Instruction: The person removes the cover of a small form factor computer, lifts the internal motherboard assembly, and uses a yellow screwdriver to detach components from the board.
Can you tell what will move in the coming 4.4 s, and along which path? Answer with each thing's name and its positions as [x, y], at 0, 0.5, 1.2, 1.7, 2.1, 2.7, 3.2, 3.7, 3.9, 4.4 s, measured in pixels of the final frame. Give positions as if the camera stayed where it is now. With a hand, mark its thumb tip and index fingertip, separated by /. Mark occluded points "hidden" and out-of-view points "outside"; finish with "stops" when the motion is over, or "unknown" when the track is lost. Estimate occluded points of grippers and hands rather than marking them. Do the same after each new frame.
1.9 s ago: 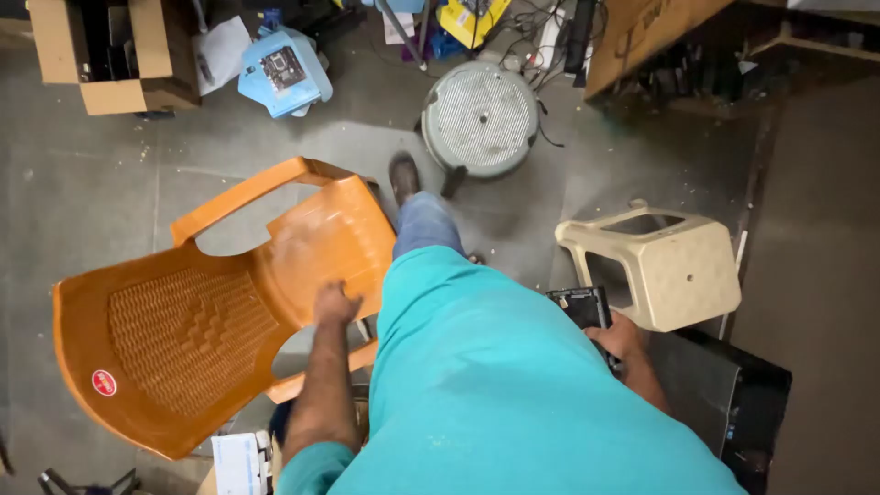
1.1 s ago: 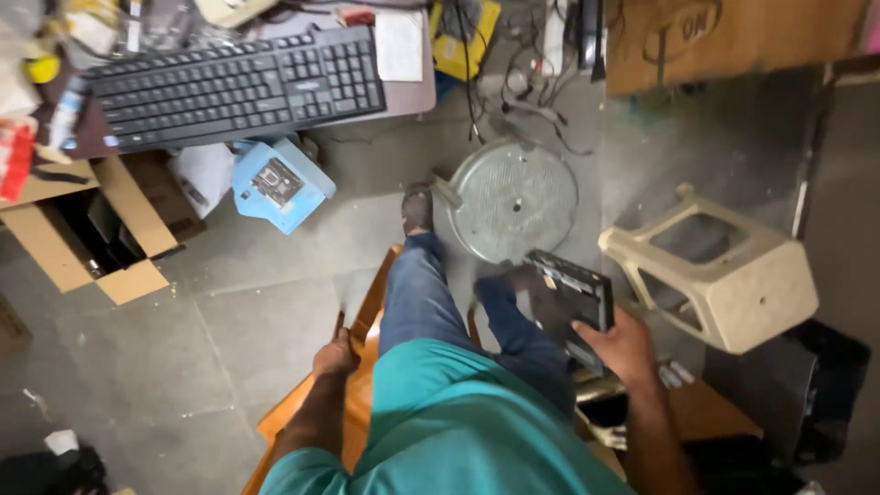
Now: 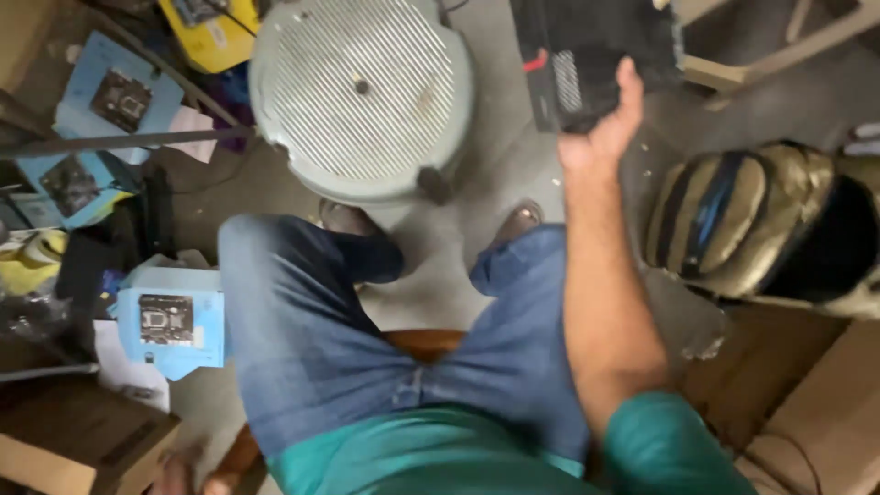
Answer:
round grey plastic stool: [362, 94] [370, 106] [405, 138] [447, 148] stops
mini computer chassis with motherboard: [598, 48] [582, 68] [560, 94] [473, 112] [442, 136] stops
black computer cover: [595, 48] [579, 68] [558, 93] [465, 111] [433, 133] [429, 124] [190, 73] [206, 56] [226, 58] [265, 67]
left hand: [204, 426]/[178, 404] [290, 110]/[214, 93] [336, 135]/[284, 124] [369, 138]/[357, 124] [387, 152]/[373, 127] [374, 139]/[377, 124] [127, 97]/[125, 76] [225, 94]/[194, 69] [242, 103]/[215, 76] [264, 111]/[244, 89]

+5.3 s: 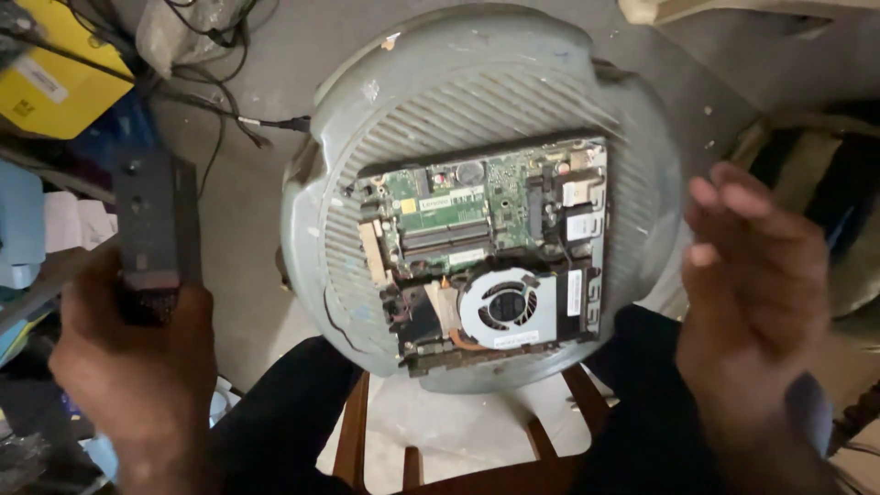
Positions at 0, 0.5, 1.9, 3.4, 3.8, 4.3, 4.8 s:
black computer cover: [157, 227] [167, 181] [164, 184] [224, 174] [192, 197] [197, 370] [118, 437]
left hand: [186, 284]/[135, 260] [191, 270]/[129, 241] [172, 271]/[128, 257] [205, 184]/[210, 172] [163, 231]/[158, 209] [199, 440]/[173, 430] outside
right hand: [705, 250]/[744, 206] [673, 221]/[710, 178] [644, 194]/[704, 126] [532, 253]/[525, 204] [533, 184]/[531, 159] [555, 159]/[547, 130] [554, 192]/[548, 156]

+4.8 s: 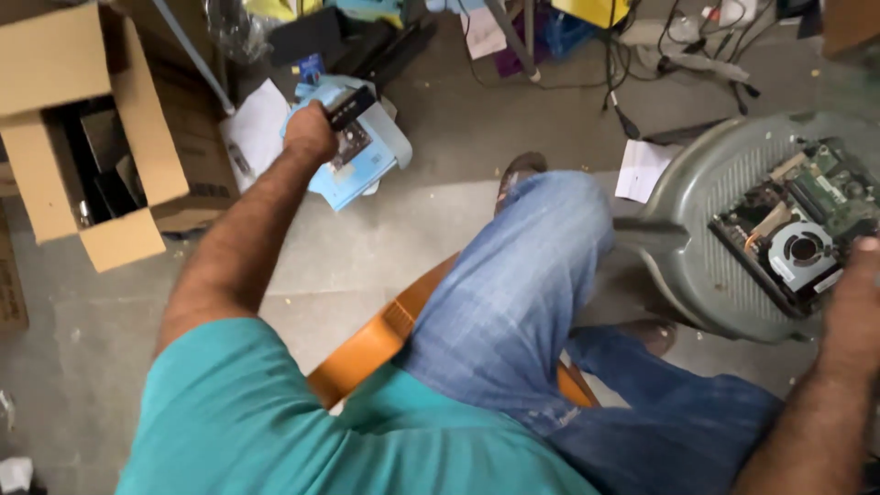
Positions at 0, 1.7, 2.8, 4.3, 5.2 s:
mini computer chassis with motherboard: [807, 227] [807, 227] [807, 227] outside outside
black computer cover: [337, 117] [333, 152] stops
left hand: [332, 137]/[321, 119] [810, 116]/[793, 101] [777, 145]/[770, 128] [848, 296]/outside [851, 269]/[873, 209]
right hand: [862, 250]/[861, 241] outside outside outside outside

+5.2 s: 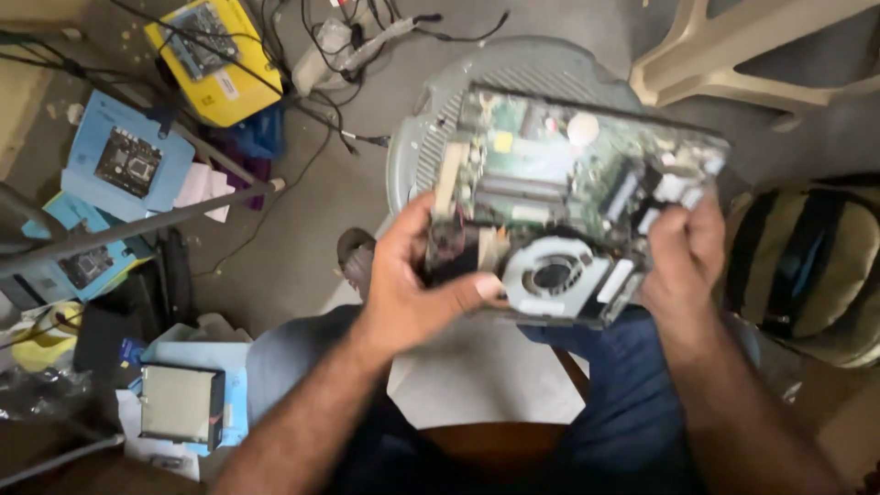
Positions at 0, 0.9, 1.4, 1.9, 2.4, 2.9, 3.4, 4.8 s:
mini computer chassis with motherboard: [571, 206] [505, 170] [523, 197] [521, 195] [520, 194] [517, 191] [529, 178] [518, 189]
left hand: [488, 285]/[468, 192] [485, 208]/[462, 164] [503, 225]/[499, 177] [506, 214]/[499, 164] [506, 208]/[496, 158] [507, 201]/[493, 156] [516, 223]/[474, 145] [483, 203]/[471, 136]
right hand: [676, 210]/[668, 155] [713, 161]/[631, 114] [635, 147]/[592, 143] [618, 142]/[597, 142] [619, 146]/[605, 139] [605, 149]/[605, 150] [630, 149]/[629, 152] [577, 201]/[590, 235]

